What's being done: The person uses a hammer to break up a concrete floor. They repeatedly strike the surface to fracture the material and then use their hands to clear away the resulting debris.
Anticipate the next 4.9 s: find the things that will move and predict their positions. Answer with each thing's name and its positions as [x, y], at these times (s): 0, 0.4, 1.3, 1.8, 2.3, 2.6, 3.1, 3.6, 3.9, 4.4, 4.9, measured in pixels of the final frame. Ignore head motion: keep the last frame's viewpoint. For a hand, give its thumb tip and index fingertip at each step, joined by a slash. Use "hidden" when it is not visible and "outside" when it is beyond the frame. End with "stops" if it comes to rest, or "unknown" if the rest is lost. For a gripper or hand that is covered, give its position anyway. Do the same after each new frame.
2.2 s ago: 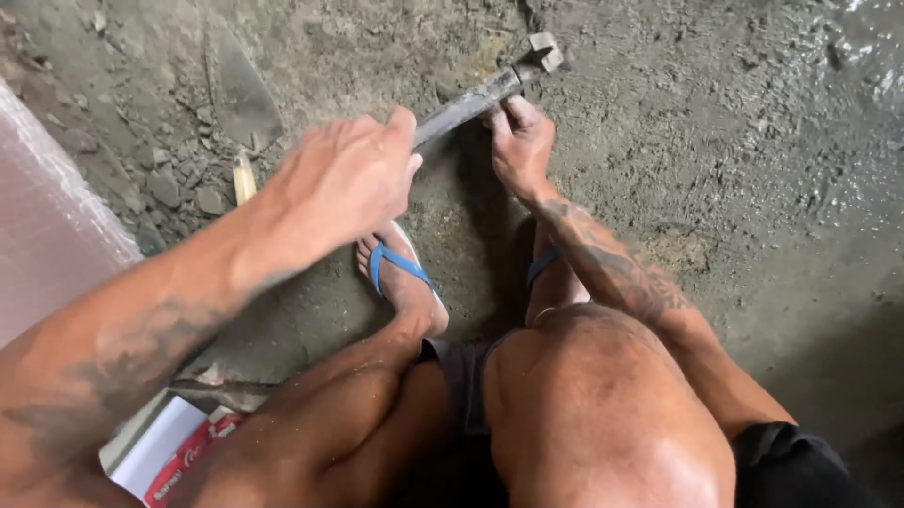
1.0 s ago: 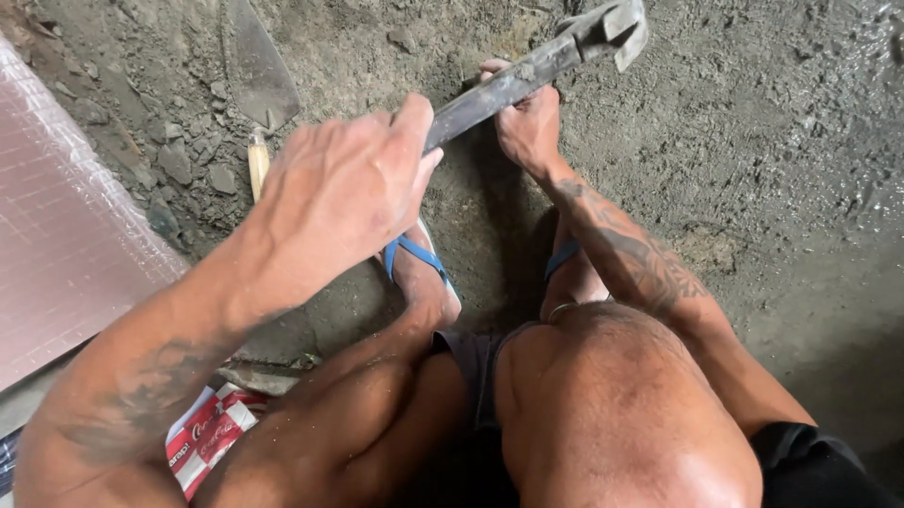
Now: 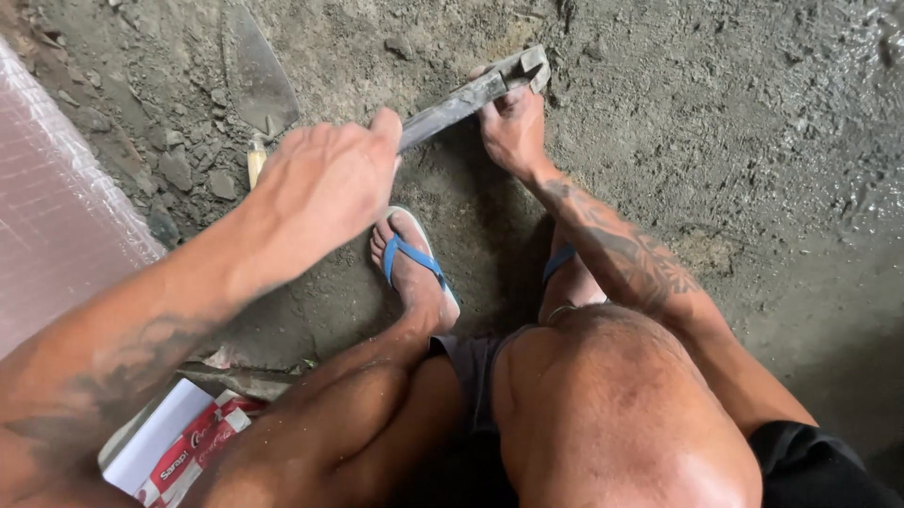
claw hammer: [431, 121] [415, 140] [411, 147] [408, 129] [398, 138] [348, 133] [429, 129] [414, 120] [443, 116] [431, 108] [419, 97]
metal nail: hidden hidden hidden hidden hidden [492, 81] [487, 74] [483, 68] [481, 65] hidden hidden
left hand: [381, 153]/[378, 184] [387, 167]/[370, 194] [377, 178]/[366, 198] [388, 175]/[368, 177] [376, 179]/[347, 183] [346, 177]/[313, 187] [396, 170]/[369, 175] [387, 152]/[376, 164] [407, 154]/[383, 164] [400, 142]/[384, 147] [401, 138]/[374, 140]
right hand: [485, 90]/[471, 86] [471, 100]/[467, 83] [471, 98]/[455, 86] [465, 100]/[463, 109] [450, 112]/[450, 127] [505, 73]/[498, 71] [472, 87]/[472, 68] [479, 81]/[466, 68] [467, 72]/[466, 69] [488, 64]/[492, 56] [487, 72]/[493, 93]

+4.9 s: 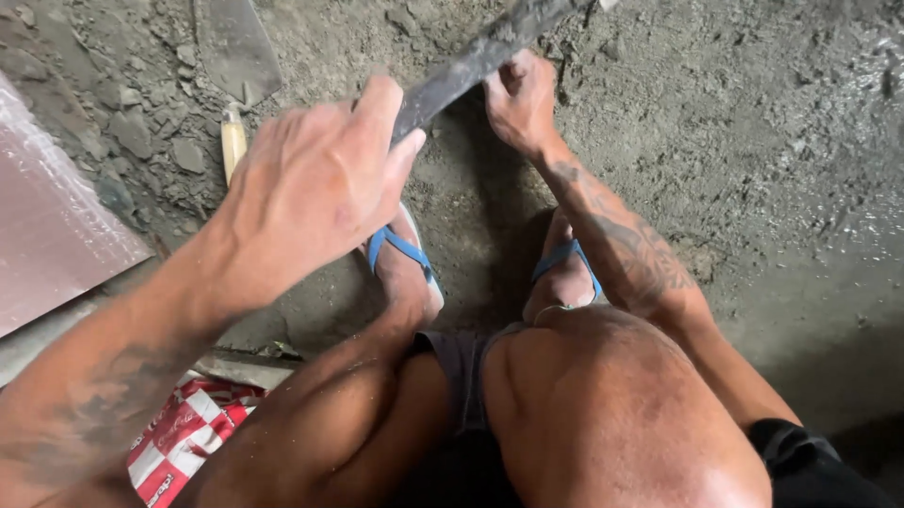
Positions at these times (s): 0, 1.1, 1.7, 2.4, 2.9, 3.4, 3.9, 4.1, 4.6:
claw hammer: [435, 93] [383, 89] [373, 89] [359, 104] [325, 111] [327, 107] [335, 84] [348, 100] [351, 100]
metal nail: hidden [476, 40] hidden hidden hidden hidden [449, 44] [448, 55] [450, 52]
left hand: [411, 137]/[381, 136] [384, 132]/[350, 134] [375, 123]/[338, 130] [354, 145]/[328, 148] [336, 139]/[316, 152] [334, 140]/[310, 155] [341, 122]/[319, 135] [346, 128]/[329, 136] [348, 140]/[330, 154]
right hand: [490, 58]/[494, 82] [470, 46]/[466, 57] [463, 42]/[455, 51] [453, 47]/[455, 59] [456, 35]/[462, 49] [440, 42]/[453, 58] [441, 46]/[446, 58] [440, 48]/[448, 60] [445, 48]/[463, 65]

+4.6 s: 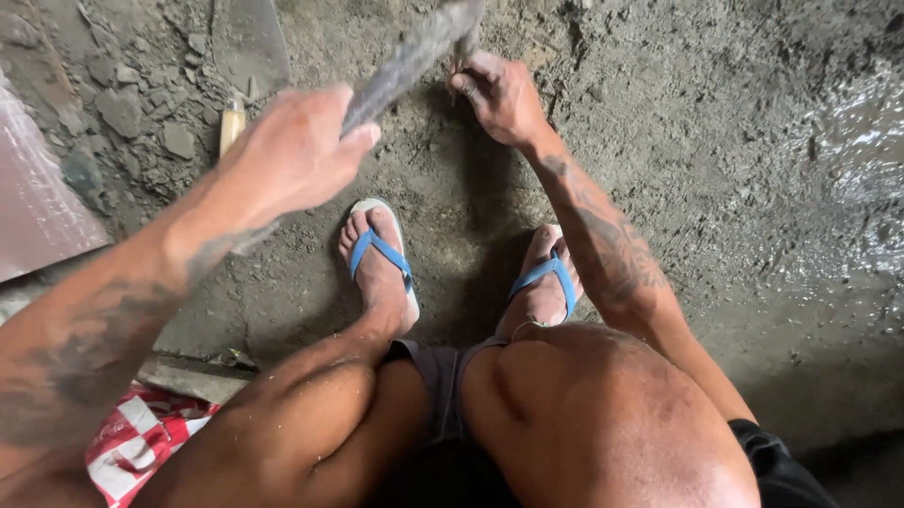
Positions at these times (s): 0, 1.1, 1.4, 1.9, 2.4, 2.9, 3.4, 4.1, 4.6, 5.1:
claw hammer: [370, 100] [421, 85] [458, 109] [455, 136] [479, 130] [499, 141] [500, 142] [291, 240] [292, 291] [332, 296]
metal nail: [456, 78] [518, 98] hidden hidden hidden [503, 110] hidden hidden hidden hidden
left hand: [362, 136]/[343, 147] [413, 124]/[380, 132] [433, 143]/[411, 134] [417, 172]/[397, 164] [442, 172]/[423, 166] [458, 178]/[436, 170] [456, 176]/[434, 176] [297, 290]/[265, 288] [292, 332]/[269, 331] [312, 313]/[321, 301]
right hand: [452, 74]/[466, 91] [517, 96]/[512, 95] [507, 106]/[505, 96] [505, 118]/[500, 130] [507, 123]/[506, 140] [506, 125]/[491, 111] [502, 134]/[486, 116] [351, 222]/[332, 207] [493, 63]/[492, 74] [473, 208]/[456, 209]

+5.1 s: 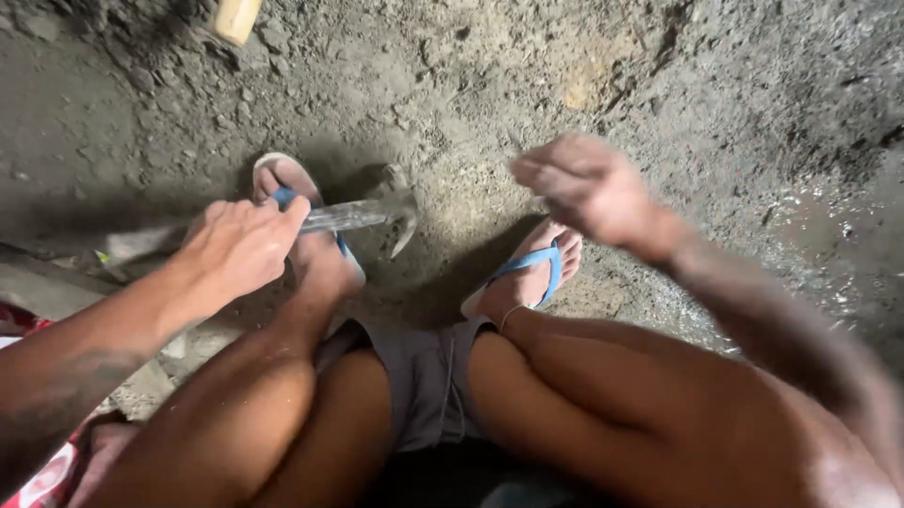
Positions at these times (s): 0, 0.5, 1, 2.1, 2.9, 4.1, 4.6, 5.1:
claw hammer: [304, 222] [381, 235] [400, 252] [372, 233] [387, 252] [384, 250] [380, 234] [381, 241]
metal nail: hidden [495, 159] [490, 168] [488, 162] [486, 164] [485, 159] [484, 151] [496, 136]
left hand: [276, 236]/[286, 223] [362, 260]/[347, 237] [412, 282]/[379, 250] [398, 257]/[368, 234] [406, 271]/[378, 236] [393, 262]/[374, 231] [397, 256]/[374, 229] [401, 266]/[378, 236]
right hand: [542, 175]/[517, 170] [498, 184]/[482, 166] [498, 186]/[485, 171] [493, 187]/[477, 172] [492, 180]/[474, 168] [490, 180]/[476, 170] [491, 180]/[477, 170] [497, 174]/[478, 163]

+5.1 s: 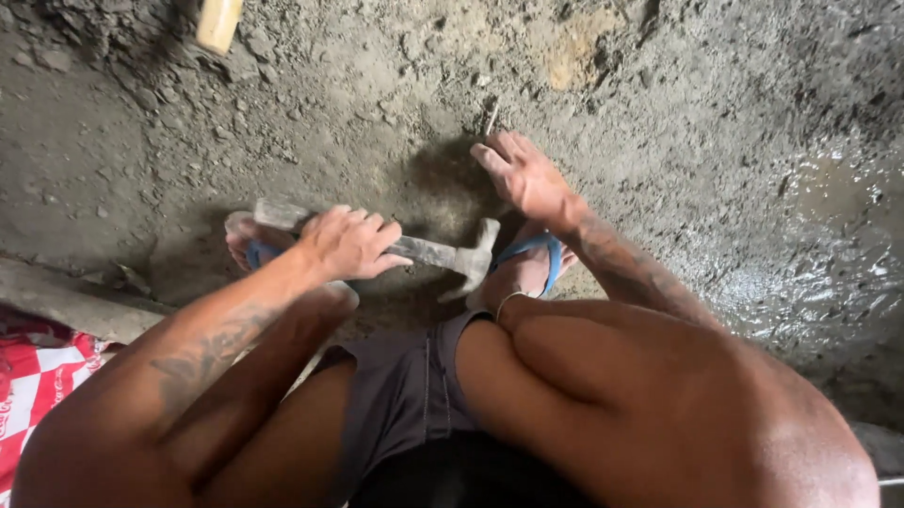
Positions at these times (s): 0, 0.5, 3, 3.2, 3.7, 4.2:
claw hammer: [384, 241] [375, 222] [397, 203] [398, 207] [414, 221] [496, 165]
metal nail: [489, 130] [487, 135] hidden hidden [599, 75] [592, 72]
left hand: [405, 265]/[381, 237] [401, 243]/[373, 226] [394, 227]/[377, 230] [402, 225]/[378, 229] [430, 238]/[416, 232] [508, 205]/[489, 209]
right hand: [492, 168]/[473, 159] [494, 164]/[483, 149] [608, 37]/[624, 86] [633, 77]/[617, 93] [588, 49]/[590, 58] [577, 61]/[583, 72]

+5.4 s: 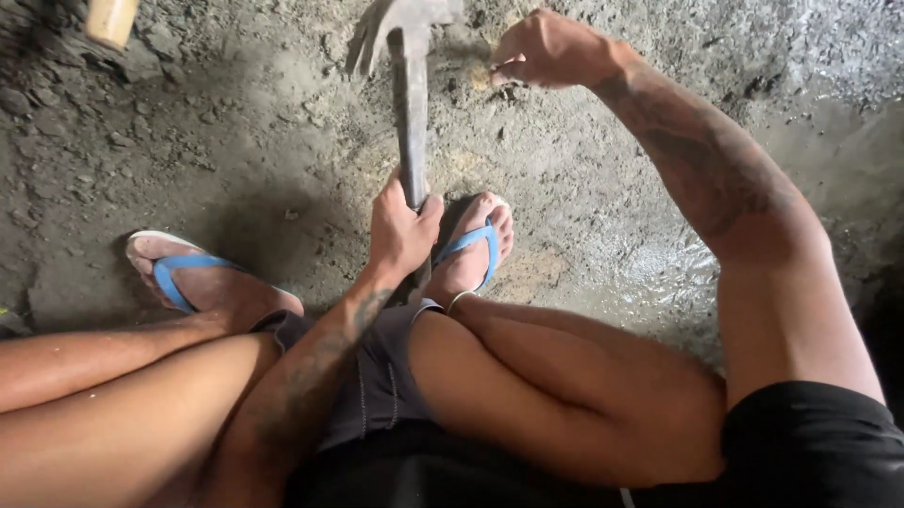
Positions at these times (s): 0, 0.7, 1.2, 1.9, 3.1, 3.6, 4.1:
claw hammer: [412, 148] [424, 148] [416, 152] [424, 155] [421, 115] [421, 112] [454, 124]
metal nail: [507, 63] [508, 66] [509, 66] [510, 72] [543, 64] hidden hidden
left hand: [437, 195]/[426, 176] [442, 200]/[434, 197] [444, 202]/[437, 195] [445, 201]/[441, 204] [438, 168]/[436, 167] [437, 172]/[434, 167] [464, 165]/[457, 167]
right hand: [496, 63]/[496, 72] [494, 64]/[499, 71] [498, 67]/[497, 72] [498, 68]/[500, 75] [518, 37]/[524, 52] unknown

